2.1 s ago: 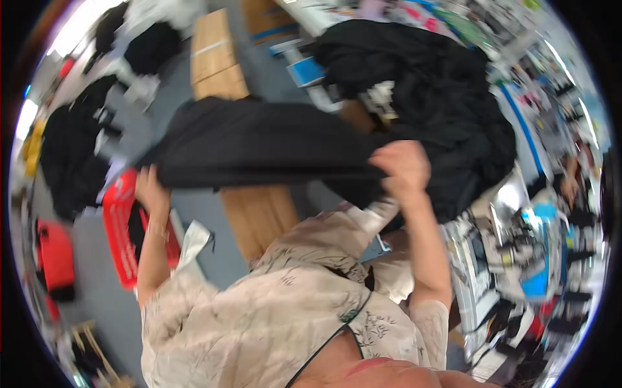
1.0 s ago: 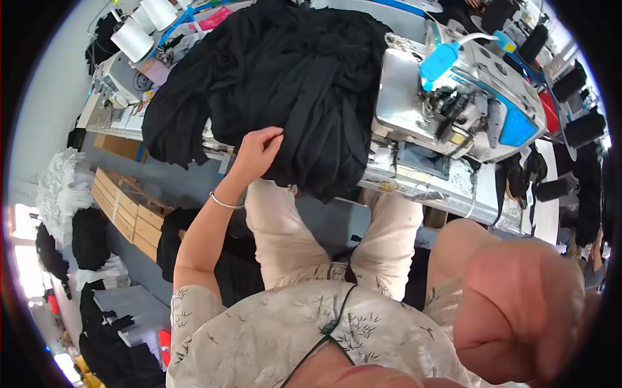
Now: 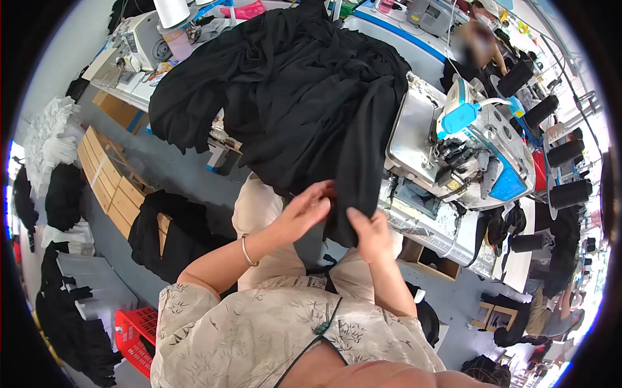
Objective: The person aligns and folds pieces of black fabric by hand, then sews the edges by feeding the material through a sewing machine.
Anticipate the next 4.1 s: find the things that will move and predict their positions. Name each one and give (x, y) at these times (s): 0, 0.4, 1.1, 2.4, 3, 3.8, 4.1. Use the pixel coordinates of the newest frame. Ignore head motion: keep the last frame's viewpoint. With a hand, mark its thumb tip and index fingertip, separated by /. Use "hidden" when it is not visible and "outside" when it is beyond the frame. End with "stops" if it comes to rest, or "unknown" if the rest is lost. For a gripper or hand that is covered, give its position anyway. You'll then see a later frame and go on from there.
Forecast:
black fabric piece: (358, 165) (312, 154) (304, 150) (310, 157) (314, 159) (313, 184) (425, 236)
left hand: (330, 200)/(338, 185) (266, 127)/(285, 131) (267, 135)/(294, 140) (224, 122)/(233, 115) (264, 112)/(252, 110) (346, 199)/(371, 170) (348, 149)/(351, 140)
right hand: (349, 209)/(342, 198) (342, 194)/(323, 186) (333, 155)/(325, 137) (368, 204)/(358, 192) (359, 217)/(345, 205) (341, 225)/(350, 209) (407, 291)/(421, 278)

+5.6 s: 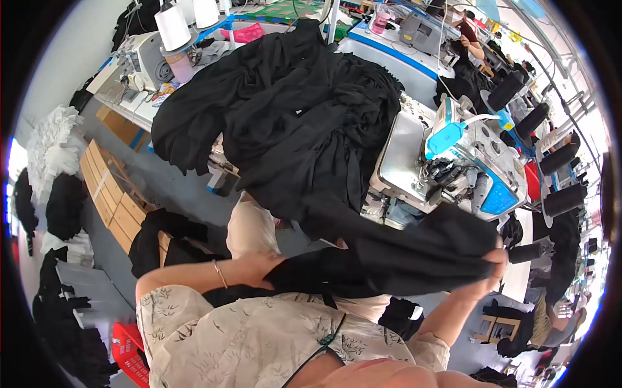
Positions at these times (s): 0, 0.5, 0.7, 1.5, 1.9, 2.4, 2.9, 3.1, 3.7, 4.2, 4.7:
black fabric piece: (389, 257) (359, 256) (357, 254) (360, 242) (366, 201) (380, 217) (387, 212) (378, 230) (366, 238) (358, 237) (376, 207)
left hand: (271, 285)/(278, 263) (350, 236)/(366, 211) (349, 252)/(360, 238) (406, 201)/(406, 212) (380, 131)/(375, 134) (405, 196)/(417, 177) (380, 261)/(392, 225) (361, 239)/(365, 245) (338, 251)/(351, 265) (352, 227)/(364, 219) (419, 172)/(413, 171)
right hand: (476, 257)/(477, 263) (380, 269)/(373, 263) (384, 268)/(381, 262) (363, 249)/(360, 235) (424, 223)/(425, 215) (409, 221)/(410, 215) (407, 225)/(395, 240) (406, 231)/(387, 236) (395, 251)/(368, 257) (345, 284)/(345, 277) (371, 239)/(376, 248)

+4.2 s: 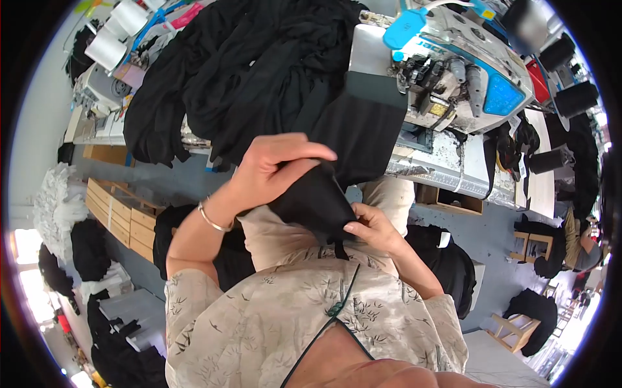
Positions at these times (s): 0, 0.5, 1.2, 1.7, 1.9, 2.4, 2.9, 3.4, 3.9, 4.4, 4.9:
black fabric piece: (335, 170) (354, 131) (354, 151) (363, 139) (353, 121) (364, 114) (363, 105) (355, 108) (357, 111) (345, 87) (337, 90)
left hand: (312, 159)/(323, 147) (391, 79)/(385, 81) (380, 112)/(391, 93) (389, 90)/(395, 73) (391, 67)/(393, 57) (340, 89)/(336, 88) (329, 47)/(333, 50) (319, 83)/(318, 77) (321, 99)/(327, 82) outside/(307, 6) (354, 165)/(349, 162)
right hand: (343, 225)/(343, 218) (361, 169)/(370, 178) (362, 186)/(372, 196) (380, 164)/(382, 173) (395, 125)/(389, 130) (397, 153)/(380, 157) (387, 147)/(374, 150) (371, 159)/(373, 155) (371, 166)/(371, 163) (386, 136)/(379, 142) (354, 190)/(355, 186)

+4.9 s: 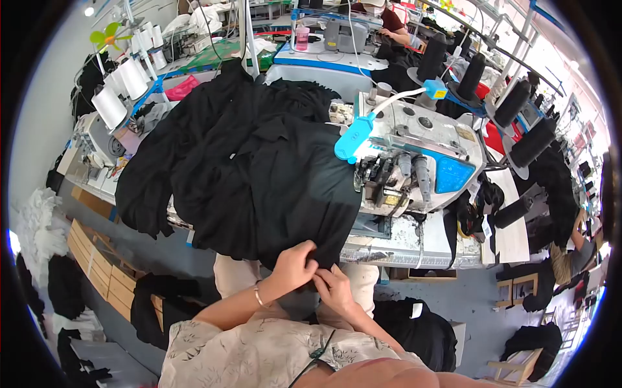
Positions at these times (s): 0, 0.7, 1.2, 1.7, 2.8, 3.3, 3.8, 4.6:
black fabric piece: (301, 189) (242, 236) (231, 239) (287, 237) (303, 175) (288, 170) (288, 234) (255, 245)
left hand: (315, 256)/(311, 253) (214, 272)/(225, 268) (211, 285)/(215, 274) (247, 340)/(253, 333) (352, 220)/(360, 210) (327, 188)/(335, 189) (292, 187)/(293, 189) (238, 339)/(244, 334)
right hand: (317, 277)/(318, 273) (247, 271)/(233, 264) (219, 276)/(227, 272) (323, 284)/(321, 264) (363, 224)/(324, 218) (363, 223)/(332, 219) (312, 313)/(306, 310) (293, 281)/(287, 273)

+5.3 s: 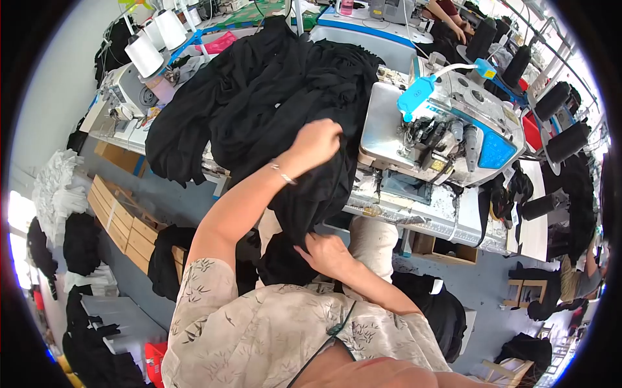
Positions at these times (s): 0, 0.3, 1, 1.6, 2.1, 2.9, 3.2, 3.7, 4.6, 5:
black fabric piece: (311, 189) (289, 181) (274, 202) (239, 244) (253, 228) (252, 231) (252, 229) (247, 231) (228, 246) (240, 286)
black fabric panel: hidden hidden (187, 121) (187, 121) (187, 121) (187, 121) (189, 128) (177, 135) (235, 156) (216, 231)
left hand: (336, 140)/(336, 129) (265, 148)/(284, 146) (237, 195)/(243, 183) (232, 236)/(238, 228) (163, 145)/(159, 139) (173, 154)/(163, 147) (171, 159)/(164, 155) (150, 160)/(149, 157) (209, 231)/(212, 223) (115, 262)/(131, 251)
right hand: (297, 252)/(309, 243) (334, 208)/(342, 180) (330, 171)/(328, 166) (242, 232)/(238, 217) (293, 212)/(287, 204) (291, 218)/(285, 212) (292, 221)/(284, 212) (283, 221)/(278, 215) (263, 202)/(242, 195) (313, 286)/(294, 279)

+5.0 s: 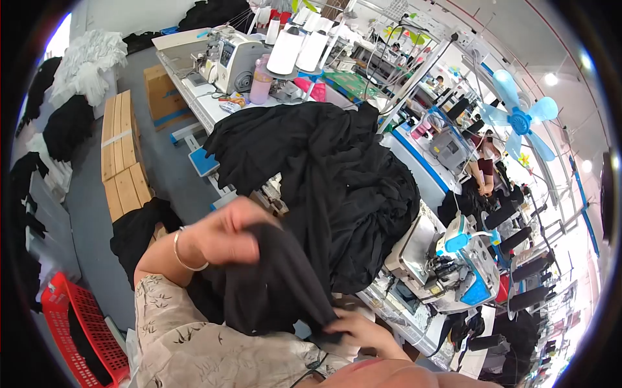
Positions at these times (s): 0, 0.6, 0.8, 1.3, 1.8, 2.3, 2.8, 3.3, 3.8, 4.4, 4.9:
black fabric piece: (262, 315) (319, 348) (325, 359) (304, 351) (337, 354) (341, 320) (363, 321) (369, 316) (368, 313) (354, 320) (352, 330)
black fabric panel: (287, 262) (357, 274) (364, 268) (351, 304) (382, 281) (371, 278) (378, 274) (366, 287) (374, 280) (356, 267) (379, 273)
left hand: (255, 249)/(282, 250) (416, 232)/(402, 231) (443, 240)/(430, 240) (369, 312)/(366, 302) (422, 259)/(427, 255) (421, 266)/(418, 260) (395, 268)/(393, 265) (415, 277)/(425, 267) (417, 273)/(428, 259) (364, 219)/(361, 213) (376, 274)/(388, 264)
right hand: (338, 339)/(325, 329) (430, 333)/(437, 328) (423, 349)/(423, 336) (393, 323)/(396, 319) (400, 339)/(403, 338) (366, 316)/(367, 312) (382, 313)/(382, 312) (377, 307)/(377, 306) (378, 311)/(380, 307) (389, 320)/(393, 317) (366, 330)/(368, 315)

